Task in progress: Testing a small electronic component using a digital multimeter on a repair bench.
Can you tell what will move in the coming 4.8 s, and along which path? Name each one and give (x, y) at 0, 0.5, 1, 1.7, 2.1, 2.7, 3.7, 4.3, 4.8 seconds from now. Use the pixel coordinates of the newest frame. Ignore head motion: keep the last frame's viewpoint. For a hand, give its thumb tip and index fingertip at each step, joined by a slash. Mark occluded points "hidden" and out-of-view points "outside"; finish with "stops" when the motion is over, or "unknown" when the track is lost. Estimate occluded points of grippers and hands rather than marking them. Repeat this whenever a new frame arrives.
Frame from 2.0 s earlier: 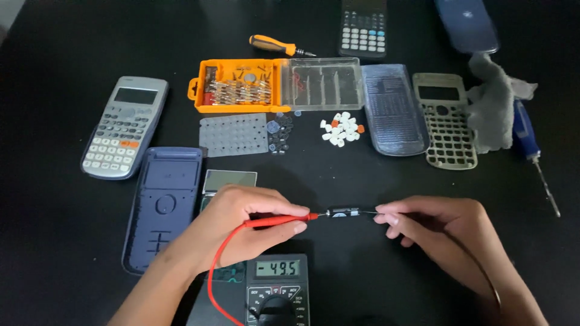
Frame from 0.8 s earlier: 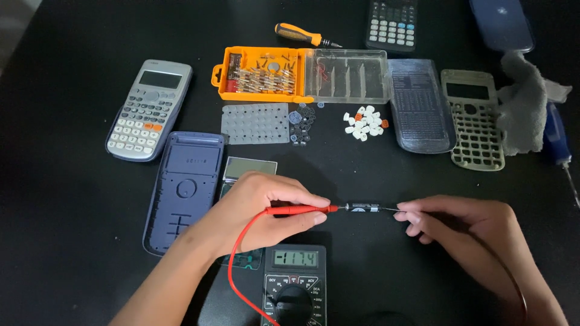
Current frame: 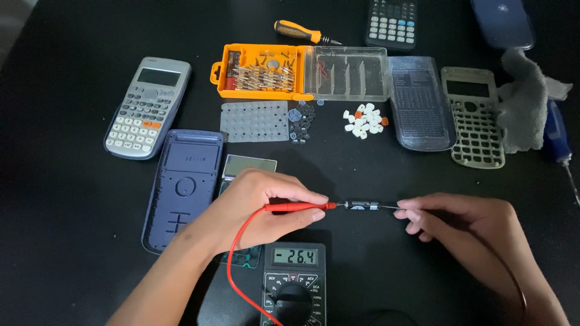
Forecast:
red multimeter probe: (301, 206) (301, 207) (302, 206) (291, 191) stops
black multimeter probe: (430, 213) (430, 213) (431, 213) (452, 204) (451, 204) (451, 203) (454, 199) (454, 199) (447, 202)
left hand: (319, 221)/(332, 204) (319, 220)/(332, 205) (319, 220)/(332, 205) (312, 202)/(323, 184) (312, 202)/(323, 185) (315, 202)/(323, 186) (313, 202)/(321, 188) (313, 202)/(321, 189) (313, 205)/(323, 193)
right hand: (415, 215)/(399, 203) (417, 216)/(399, 204) (418, 216)/(401, 202) (431, 198)/(419, 187) (429, 199)/(420, 187) (430, 197)/(423, 188) (436, 196)/(427, 180) (434, 196)/(426, 180) (426, 200)/(423, 185)

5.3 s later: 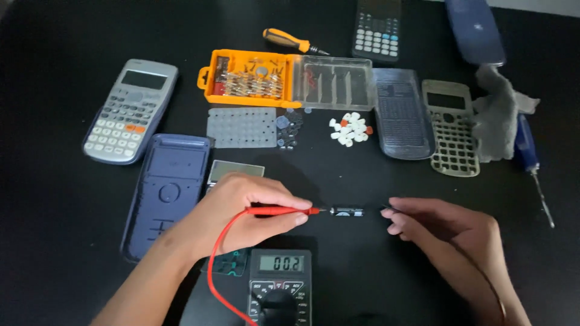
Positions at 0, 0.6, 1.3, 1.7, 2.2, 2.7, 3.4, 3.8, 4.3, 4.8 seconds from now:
right hand: (395, 219)/(387, 202) (390, 228)/(384, 210) stops

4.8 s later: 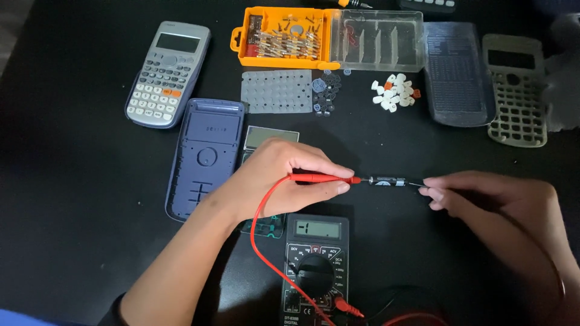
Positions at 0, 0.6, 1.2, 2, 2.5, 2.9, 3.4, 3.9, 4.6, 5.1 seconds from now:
right hand: (439, 198)/(428, 183) (438, 197)/(427, 182) (434, 196)/(425, 181) (432, 193)/(424, 174) (434, 188)/(425, 178) (435, 188)/(424, 180) (439, 188)/(425, 177) (437, 187)/(427, 178) (435, 189)/(427, 178) (439, 185)/(424, 179)

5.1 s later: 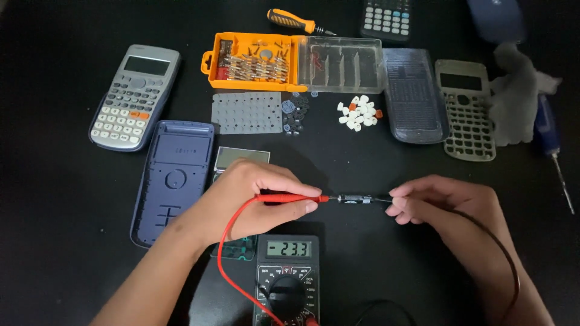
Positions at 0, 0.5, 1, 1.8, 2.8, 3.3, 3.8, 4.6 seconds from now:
red multimeter probe: (294, 198) (292, 199) (294, 200) (295, 199) (284, 193) (444, 307) (461, 305) (368, 288)
left hand: (313, 211)/(325, 197) (310, 212)/(323, 197) (312, 211)/(324, 199) (313, 213)/(323, 201) (305, 207)/(314, 193) outside/(462, 325) (266, 313)/(309, 283) (266, 302)/(296, 298)
right hand: (402, 202)/(389, 197) (401, 204)/(388, 196) (399, 203)/(388, 198) (400, 202)/(390, 197) (424, 200)/(406, 189) outside (475, 284)/(446, 296) (363, 283)/(336, 288)

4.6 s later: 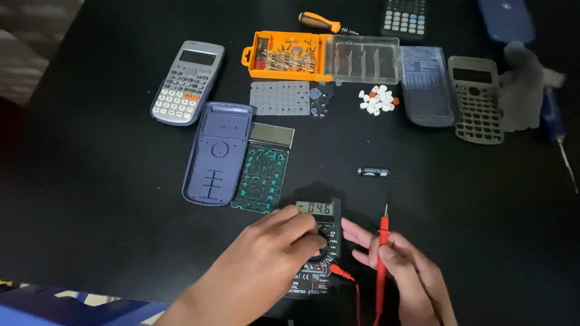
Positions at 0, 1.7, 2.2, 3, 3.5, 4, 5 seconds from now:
red multimeter probe: (383, 246) (400, 266) (369, 226) (313, 153) (315, 166) stops
black multimeter probe: hidden hidden hidden (490, 182) (452, 171) (443, 177) (441, 173)
left hand: (295, 252)/(320, 249) (393, 269)/(390, 278) (390, 292)/(390, 297) (329, 161)/(334, 156) (336, 179)/(342, 169) (335, 179)/(345, 163) (335, 182)/(347, 167)
right hand: (379, 241)/(355, 248) (399, 254)/(377, 262) unknown

